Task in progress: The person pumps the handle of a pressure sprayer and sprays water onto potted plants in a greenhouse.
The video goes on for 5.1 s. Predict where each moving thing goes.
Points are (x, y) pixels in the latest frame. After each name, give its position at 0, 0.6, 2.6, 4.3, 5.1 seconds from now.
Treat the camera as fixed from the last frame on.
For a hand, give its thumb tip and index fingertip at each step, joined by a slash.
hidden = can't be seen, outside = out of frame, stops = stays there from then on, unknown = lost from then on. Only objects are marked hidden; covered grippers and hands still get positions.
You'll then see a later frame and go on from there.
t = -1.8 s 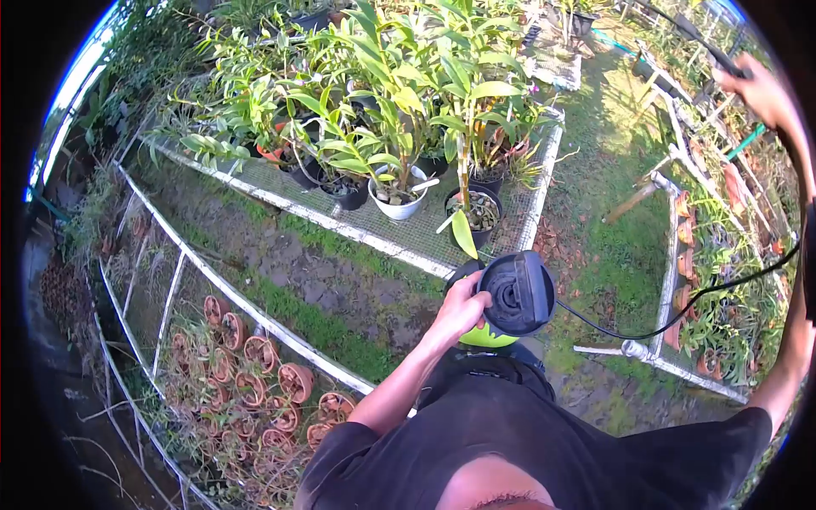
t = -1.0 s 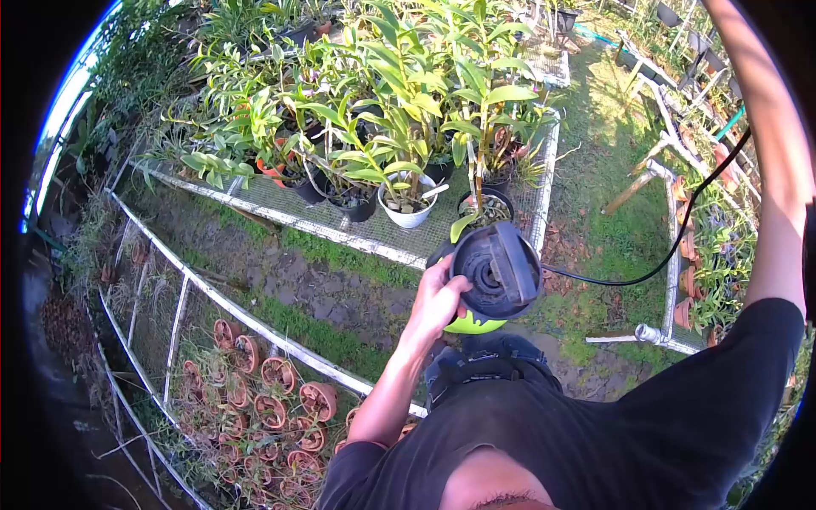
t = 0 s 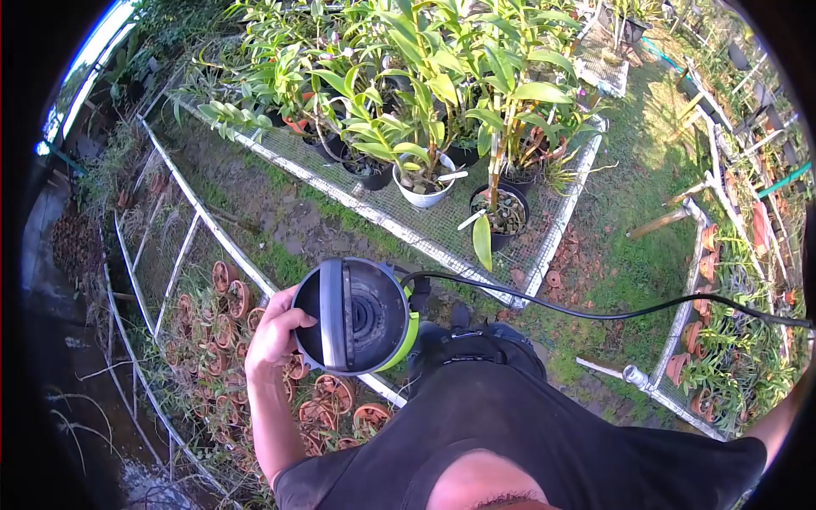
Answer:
green and black pressure sprayer tank: (356, 316) (312, 315) (306, 186) (312, 212) (263, 201)
black spray wand with hose: hidden outside hidden (504, 59) (252, 69)
left hand: (310, 322)/(325, 290) (281, 316)/(293, 297) (286, 183)/(304, 174) (291, 204)/(309, 196) (247, 200)/(262, 188)

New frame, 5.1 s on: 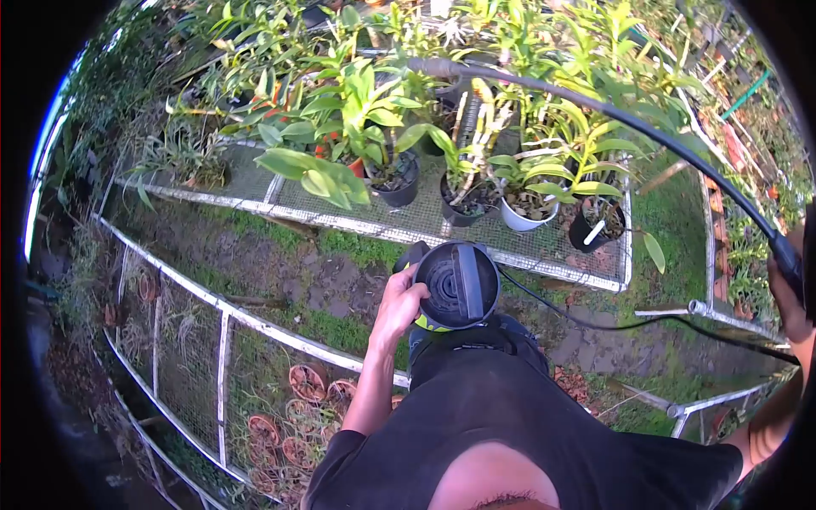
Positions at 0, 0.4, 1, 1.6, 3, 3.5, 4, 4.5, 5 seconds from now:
green and black pressure sprayer tank: (455, 286) (409, 282) (436, 264) (409, 231) hidden hidden (417, 210) (416, 228) (388, 254)
black spray wand with hose: (631, 121) (539, 98) (572, 54) (537, 47) hidden hidden outside (456, 7) outside
left hand: (425, 292)/(436, 269) (382, 293)/(389, 271) (406, 274)/(414, 251) (377, 240)/(389, 218) unknown
right hand: (775, 270)/(791, 256) (755, 216)/(757, 169) (685, 112)/(699, 107) (631, 70)/(640, 55) unknown

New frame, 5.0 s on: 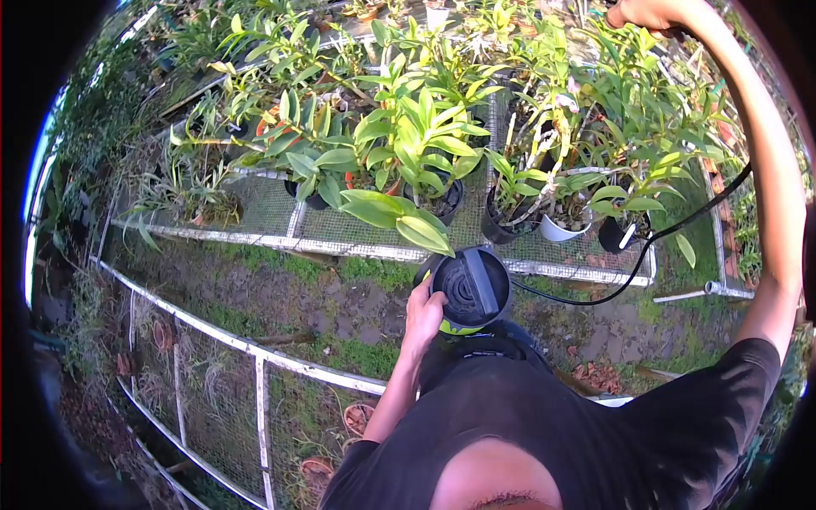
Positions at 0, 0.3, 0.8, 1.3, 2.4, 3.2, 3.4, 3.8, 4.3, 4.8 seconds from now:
green and black pressure sprayer tank: (469, 288) (444, 304) (389, 304) (336, 287) (248, 270) (252, 263) (248, 264) (254, 260) (266, 243) (242, 243)
black spray wand with hose: (607, 6) outside (449, 60) (420, 66) (278, 142) (250, 48) (253, 41) (323, 56) outside outside
left hand: (440, 298)/(443, 274) (419, 324)/(419, 296) (367, 324)/(368, 297) (310, 296)/(318, 275) (230, 276)/(240, 260) (234, 263)/(247, 252) (230, 267)/(241, 255) (236, 262)/(248, 250) (244, 252)/(253, 243) (226, 249)/(236, 236)
right hand: (619, 21)/(646, 22) (616, 25)/(645, 25) (565, 51)/(587, 32) (558, 95)/(594, 53) (269, 157)/(288, 133) (232, 90)/(228, 55) (245, 69)/(239, 37) (354, 54)/(361, 36) outside (279, 20)/outside

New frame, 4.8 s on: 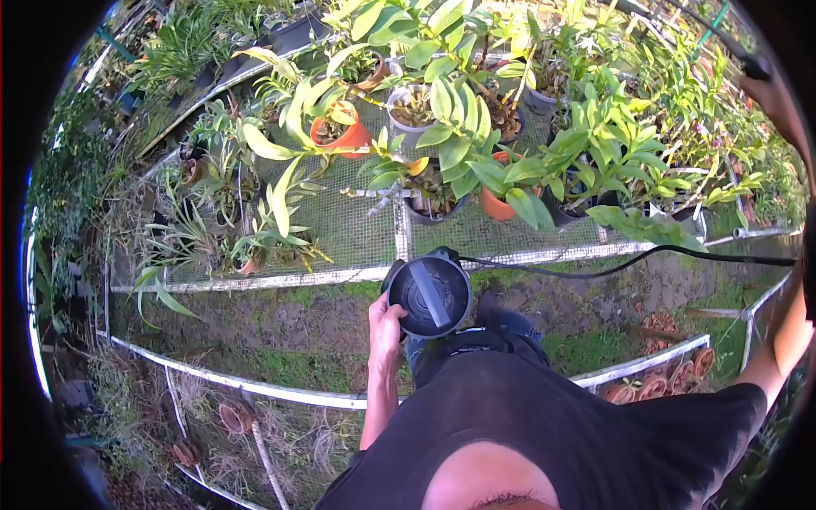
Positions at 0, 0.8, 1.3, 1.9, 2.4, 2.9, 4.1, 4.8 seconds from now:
green and black pressure sprayer tank: (428, 297) (373, 329) (342, 323) (297, 320) (281, 322) (272, 318) (285, 296) (247, 297)
black spray wand with hose: (701, 23) (595, 239) (533, 226) (443, 245) (255, 105) (251, 128) (309, 9) hidden
left hand: (402, 313)/(409, 290) (344, 336)/(355, 311) (315, 332)/(326, 309) (273, 313)/(288, 300) (261, 316)/(275, 301) (253, 318)/(264, 303) (264, 298)/(274, 281) (231, 296)/(242, 282)
right hand: (734, 93)/(741, 73) (681, 378)/(707, 354) (647, 451)/(678, 440) outside (241, 259)/(254, 263) (262, 190)/(265, 167) outside (201, 36)/(212, 26)

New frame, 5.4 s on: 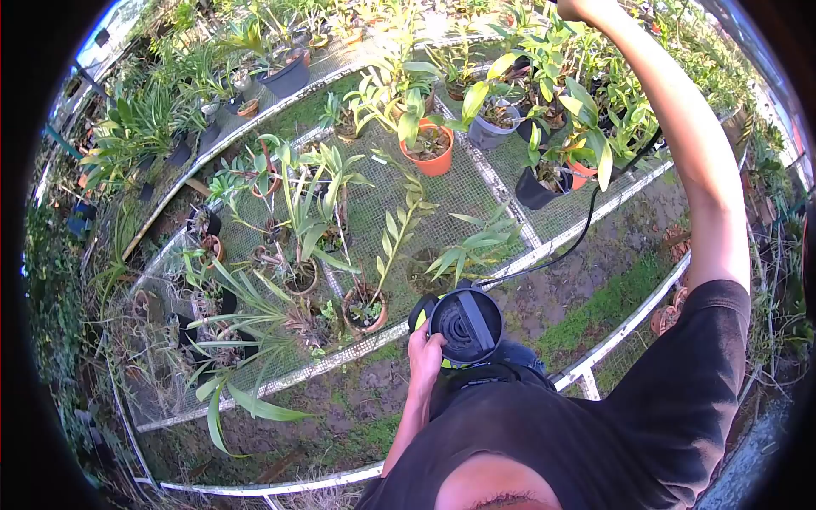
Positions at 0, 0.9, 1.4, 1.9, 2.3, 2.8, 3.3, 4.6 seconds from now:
green and black pressure sprayer tank: (464, 325) (457, 318) (454, 323) (459, 337) (453, 346) (445, 358) (416, 364) (417, 399)
black spray wand with hose: hidden (507, 5) (482, 66) (525, 103) (518, 70) (432, 68) (383, 85) (573, 337)
left hand: (440, 340)/(444, 320) (431, 328)/(435, 310) (427, 332)/(431, 315) (432, 348)/(436, 328) (429, 364)/(431, 340) (427, 383)/(423, 358) (400, 387)/(397, 365) (389, 403)/(397, 378)
right hand: (571, 15)/(578, 8) (540, 24)/(547, 15) (566, 77)/(579, 61) (608, 128)/(614, 111) (570, 80)/(583, 62) (512, 79)/(511, 67) (436, 75)/(436, 67) (635, 427)/(649, 435)

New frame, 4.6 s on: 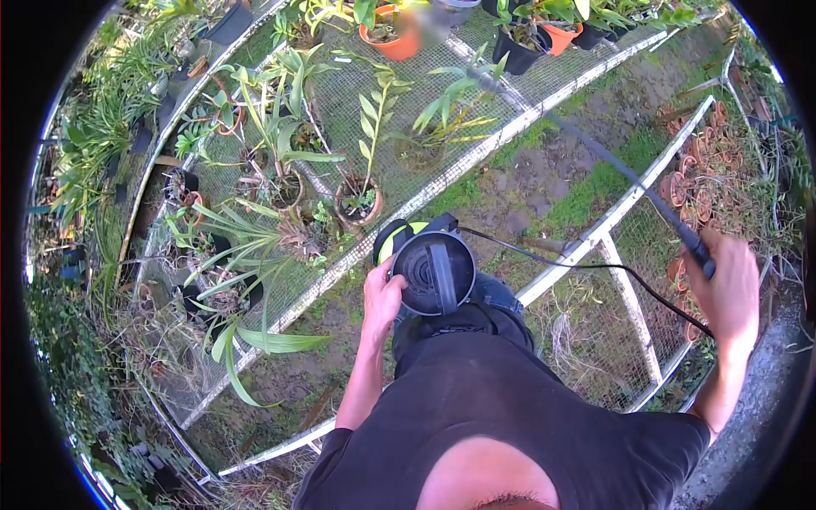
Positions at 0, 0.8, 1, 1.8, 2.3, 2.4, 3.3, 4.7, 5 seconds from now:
green and black pressure sprayer tank: (432, 272) (386, 282) (372, 294) (353, 306) (361, 287) (363, 281) (373, 286) (328, 320) (329, 320)
black spray wand with hose: (593, 145) (538, 255) (546, 238) (447, 215) (438, 84) (427, 49) (371, 76) (318, 66) (306, 66)
left hand: (401, 282)/(404, 252) (356, 296)/(366, 274) (346, 302)/(355, 286) (328, 320)/(336, 300) (337, 307)/(341, 284) (341, 303)/(345, 281) (355, 312)/(353, 287) (311, 337)/(312, 314) (312, 338)/(313, 315)
right hand: (692, 250)/(710, 260) (564, 341)/(575, 343) (554, 362)/(562, 367) (486, 300)/(506, 301) (505, 122)/(518, 116) (499, 81)/(508, 78) (488, 91)/(499, 79) (371, 83)/(408, 67) (331, 62)/(355, 41)

